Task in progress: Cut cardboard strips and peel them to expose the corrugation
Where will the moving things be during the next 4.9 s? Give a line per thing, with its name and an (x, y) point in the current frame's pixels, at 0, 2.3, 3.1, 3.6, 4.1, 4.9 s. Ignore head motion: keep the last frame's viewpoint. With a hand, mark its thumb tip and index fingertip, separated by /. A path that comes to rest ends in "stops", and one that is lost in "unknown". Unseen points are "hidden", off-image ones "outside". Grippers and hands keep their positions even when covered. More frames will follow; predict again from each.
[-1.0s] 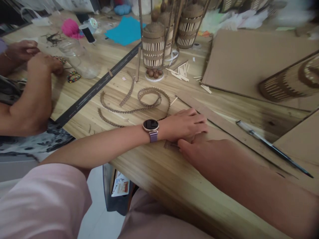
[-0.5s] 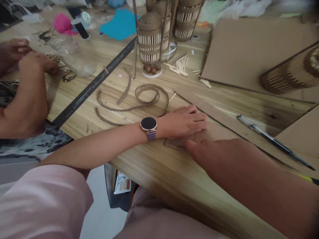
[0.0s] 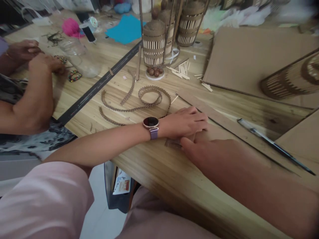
large creased cardboard sheet: (279, 163) (279, 163) (279, 163) outside (288, 145) outside
yellow and black utility knife: hidden hidden (260, 103) (276, 101) stops
tapered cardboard offcut with white and green side: (229, 126) (229, 126) (229, 126) (239, 111) (206, 88) (212, 112)
left hand: (200, 129)/(204, 131) (201, 130)/(204, 130) (207, 160)/(214, 137) (214, 115)/(200, 117) (229, 114)/(216, 115) (231, 133)/(211, 134)

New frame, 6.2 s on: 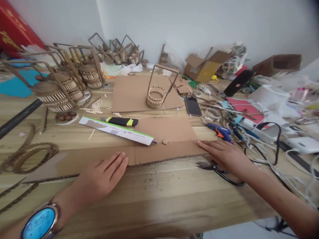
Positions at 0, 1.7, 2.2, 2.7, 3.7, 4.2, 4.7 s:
large creased cardboard sheet: (145, 146) (160, 147) (160, 135) (160, 135) (159, 130) stops
yellow and black utility knife: (120, 121) (137, 122) (164, 136) (187, 147) (233, 149) (238, 165) (246, 170)
curled corrugated strip: (27, 159) (27, 159) (21, 160) (84, 84) (102, 103) stops
long looped corrugated strip: (17, 198) (17, 198) outside (99, 91) (117, 113) stops
left hand: (112, 170)/(127, 162) (130, 163)/(134, 155) (40, 171)/(42, 166) (69, 103)/(73, 101) (167, 160)/(168, 143) (167, 156)/(171, 144) (163, 151)/(171, 145)
right hand: (209, 154)/(199, 142) (137, 117)/(136, 121) unknown

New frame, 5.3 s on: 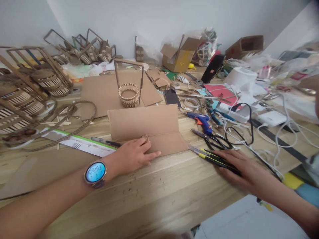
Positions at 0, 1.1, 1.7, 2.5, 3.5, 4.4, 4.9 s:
yellow and black utility knife: (215, 159) (209, 160) (207, 160) (201, 160) (194, 153) (187, 154) (186, 154)
left hand: (149, 162)/(159, 153) (154, 157)/(163, 151) (154, 157)/(163, 152) (143, 163)/(148, 142) (130, 162)/(137, 149) (140, 165)/(145, 148) (138, 168)/(143, 153)
right hand: (218, 168)/(210, 153) (207, 164)/(202, 151) (207, 166)/(202, 154) (200, 165)/(196, 153) (193, 157)/(188, 145) (186, 160)/(180, 146) unknown

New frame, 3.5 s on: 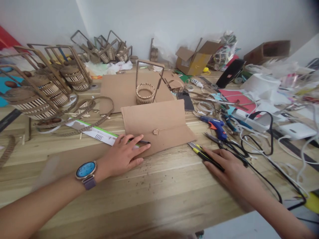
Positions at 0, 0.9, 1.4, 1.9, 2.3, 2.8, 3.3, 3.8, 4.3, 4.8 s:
large creased cardboard sheet: (145, 134) (151, 133) (149, 133) (146, 135) (146, 135) (151, 134) (154, 131) stops
yellow and black utility knife: (207, 157) (199, 157) (198, 157) (197, 157) (196, 157) (199, 156) (201, 153) (196, 155) (192, 160) (183, 163)
left hand: (142, 158)/(149, 146) (152, 162)/(157, 146) (150, 164)/(155, 150) (127, 169)/(123, 147) (126, 165)/(131, 150) (135, 166)/(139, 152) (140, 162)/(144, 148) (141, 162)/(144, 148) (140, 162)/(144, 148) (139, 159)/(143, 147)
right hand: (206, 161)/(201, 149) (198, 162)/(192, 148) unknown

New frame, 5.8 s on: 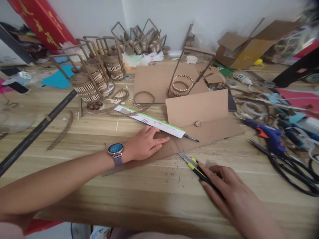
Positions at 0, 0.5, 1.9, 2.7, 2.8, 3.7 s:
yellow and black utility knife: (199, 172) (192, 172) (175, 180) (160, 183) (154, 183) (132, 188)
left hand: (161, 145)/(169, 139) (161, 145)/(169, 139) (152, 147)/(161, 140) stops
right hand: (202, 180)/(195, 162) (196, 181)/(189, 164) (179, 188)/(174, 168) (167, 192)/(162, 172) (164, 192)/(159, 173) (145, 193)/(138, 177)

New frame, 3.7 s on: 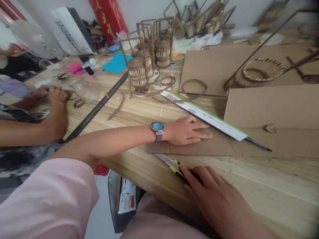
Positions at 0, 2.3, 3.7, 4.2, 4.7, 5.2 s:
yellow and black utility knife: (180, 173) (209, 195) stops
thin straight cardboard strip: hidden (216, 160) (218, 93) (216, 95) (217, 95) (210, 102)
left hand: (198, 140)/(210, 137) (192, 135)/(196, 133) (251, 117)/(230, 129) (251, 128)/(235, 132) (262, 130)/(238, 136) (239, 149)/(220, 153)
right hand: (191, 183)/(181, 166) (310, 185)/(302, 188) (226, 143)/(223, 142) (232, 142)/(226, 142) (238, 143)/(232, 145) (232, 149)/(228, 147)

